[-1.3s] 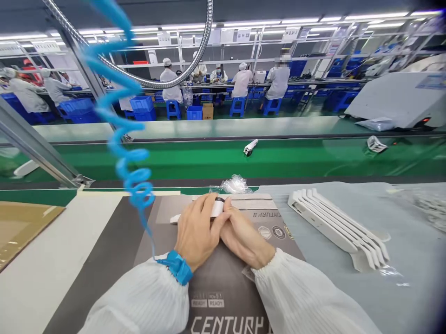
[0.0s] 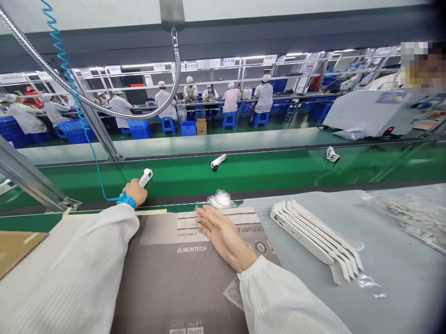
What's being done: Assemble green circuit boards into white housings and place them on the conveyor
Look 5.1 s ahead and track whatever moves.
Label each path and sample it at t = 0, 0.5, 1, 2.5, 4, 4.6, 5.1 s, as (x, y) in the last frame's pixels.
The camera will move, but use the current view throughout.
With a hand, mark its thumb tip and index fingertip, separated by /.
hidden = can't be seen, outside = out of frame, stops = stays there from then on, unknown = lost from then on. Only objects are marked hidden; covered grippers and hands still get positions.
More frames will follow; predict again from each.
white housing with green circuit board: (144, 180) (13, 205) stops
white housing with green circuit board: (219, 161) (219, 161) (219, 161) (219, 161) (185, 225) (166, 213) (168, 213)
white front cover with window: (144, 179) (13, 204) stops
left hand: (145, 190)/(143, 181) (171, 219)/(170, 210) (164, 217)/(170, 216) (159, 182)/(157, 183) (188, 232)/(195, 223) (172, 216)/(173, 213) (179, 212)/(180, 214)
right hand: (207, 209)/(204, 207) (199, 225)/(202, 210) (198, 228)/(202, 212) (199, 224)/(202, 210) (203, 219)/(203, 223) (228, 199)/(227, 199) unknown

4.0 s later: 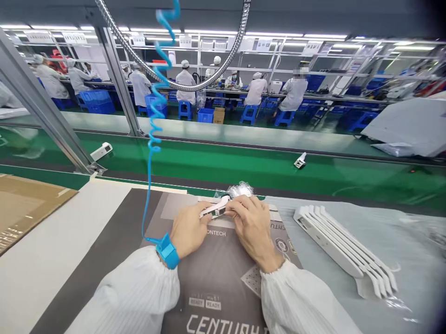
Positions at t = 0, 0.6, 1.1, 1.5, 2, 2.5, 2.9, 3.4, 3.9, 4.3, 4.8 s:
white housing with green circuit board: (216, 208) (195, 193) (203, 193) (211, 195) (189, 185) (232, 200) (243, 218) (217, 210) (206, 199) (163, 154) (156, 152)
white front cover with window: hidden hidden hidden (280, 217) (212, 203) (234, 204) (245, 221) (219, 209) (205, 197) (163, 153) (156, 151)
left hand: (210, 216)/(216, 208) (194, 197)/(193, 195) (206, 195)/(203, 197) (221, 202)/(212, 195) (187, 184)/(188, 187) (222, 212)/(223, 201) (235, 230)/(223, 220) (230, 215)/(230, 200) (201, 194)/(201, 197) (174, 161)/(171, 160) (183, 189)/(182, 184)
right hand: (228, 206)/(226, 210) (251, 192)/(249, 192) unknown

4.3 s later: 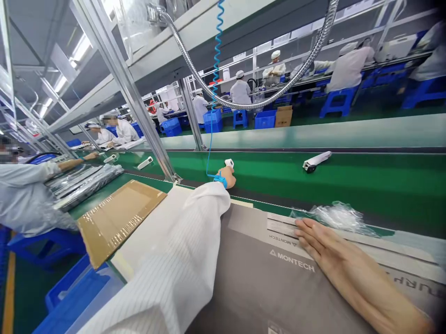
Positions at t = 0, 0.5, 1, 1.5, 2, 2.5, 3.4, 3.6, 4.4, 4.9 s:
white housing with green circuit board: (317, 161) (317, 161) (317, 161) (301, 160) (349, 263) (300, 228) (309, 227) (281, 213) (313, 223) (281, 203)
left hand: (237, 172)/(234, 171) (249, 202)/(248, 196) (253, 184)/(251, 185) (287, 171)/(285, 168) (309, 218)/(307, 206) (291, 231)/(300, 226) (297, 235)/(307, 226) (278, 220)/(282, 214) (306, 236)/(311, 230) (267, 210)/(260, 205)
right hand: (308, 225)/(301, 218) (303, 236)/(305, 223) (323, 223)/(331, 215) (336, 215)/(317, 215) (324, 221)/(310, 215) (323, 227)/(321, 227) (331, 228)/(326, 228) (322, 233)/(316, 239) (332, 225)/(325, 233) (398, 229)/(402, 227)

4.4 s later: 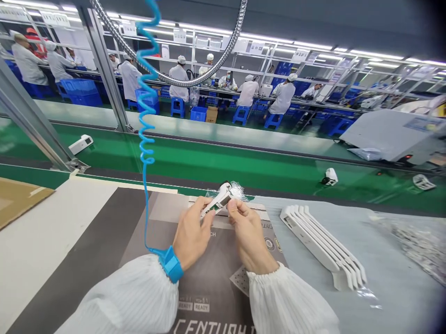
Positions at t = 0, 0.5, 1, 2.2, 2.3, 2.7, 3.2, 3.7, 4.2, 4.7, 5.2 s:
white housing with green circuit board: (217, 200) (184, 188) (186, 190) (200, 193) (202, 196) (212, 201) (235, 225) (206, 215) (178, 174) (166, 155) (166, 155)
white housing with green circuit board: (330, 176) (330, 176) (330, 176) (330, 176) (330, 176) (330, 176) (330, 176) (330, 176) (330, 176) (330, 176) (244, 164)
white front cover with window: (311, 246) (311, 246) (300, 243) (254, 209) (224, 211) (212, 205) (235, 228) (206, 214) (179, 173) (166, 155) (166, 155)
left hand: (213, 211)/(217, 206) (189, 194)/(184, 190) (191, 196)/(187, 192) (214, 201)/(206, 194) (217, 205)/(208, 195) (214, 204)/(214, 196) (236, 240)/(224, 225) (227, 219)/(227, 203) (185, 177)/(183, 173) (183, 192)/(180, 178) (190, 205)/(192, 201)
right hand: (229, 199)/(225, 206) (257, 195)/(258, 194) (299, 239)/(300, 253) (258, 203)/(260, 209) (235, 201)/(234, 199) (232, 203)/(223, 196) (255, 196)/(242, 209) (233, 201)/(219, 200) (231, 197)/(225, 198) (228, 200)/(224, 198) (245, 171)/(237, 164)

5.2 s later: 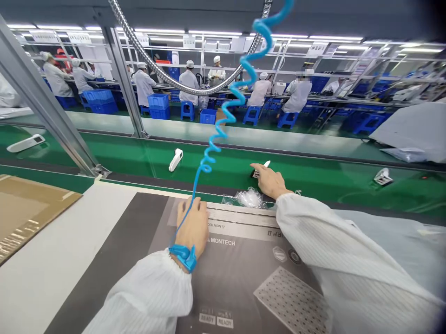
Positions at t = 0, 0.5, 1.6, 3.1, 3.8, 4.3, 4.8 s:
white housing with green circuit board: (261, 170) (234, 200) (220, 201) (213, 200) (226, 202) (229, 218) (221, 223)
white front cover with window: (369, 246) (369, 246) (369, 246) (394, 241) (233, 254) stops
left hand: (205, 212)/(206, 207) (225, 208)/(218, 193) (220, 209)/(222, 208) (212, 198)/(209, 202) (226, 207)/(218, 203) (226, 236)/(227, 218) (212, 222)/(214, 207)
right hand: (260, 176)/(251, 168) (251, 173)/(245, 177) (232, 197)/(232, 199) (363, 221)/(376, 232) (330, 216)/(322, 217) (379, 247)/(385, 248) (386, 248)/(393, 249)

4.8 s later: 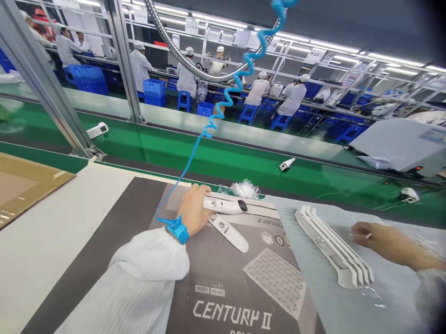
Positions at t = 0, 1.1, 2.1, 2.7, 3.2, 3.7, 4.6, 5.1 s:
white housing with green circuit board: (224, 205) (222, 191) (222, 190) (218, 185) (220, 186) (218, 181) (240, 203) (224, 201)
white front cover with window: (227, 231) (227, 231) (227, 231) (227, 231) (218, 221) (233, 209) (247, 206) (231, 198)
small white button piece: (354, 236) (222, 213) (217, 218) (217, 221) hidden hidden hidden hidden
left hand: (210, 208)/(212, 194) (218, 198)/(218, 203) (219, 196)/(216, 206) (217, 192)/(214, 204) (219, 192)/(216, 203) (216, 187)/(220, 193) (239, 216)/(227, 207) (231, 207)/(227, 196)
right hand: (353, 236)/(359, 237) (221, 214)/(221, 217) (217, 222)/(222, 219) (216, 219)/(222, 221) (213, 222)/(214, 211) (237, 196)/(236, 189) (264, 189)/(246, 195) (245, 191)/(232, 192)

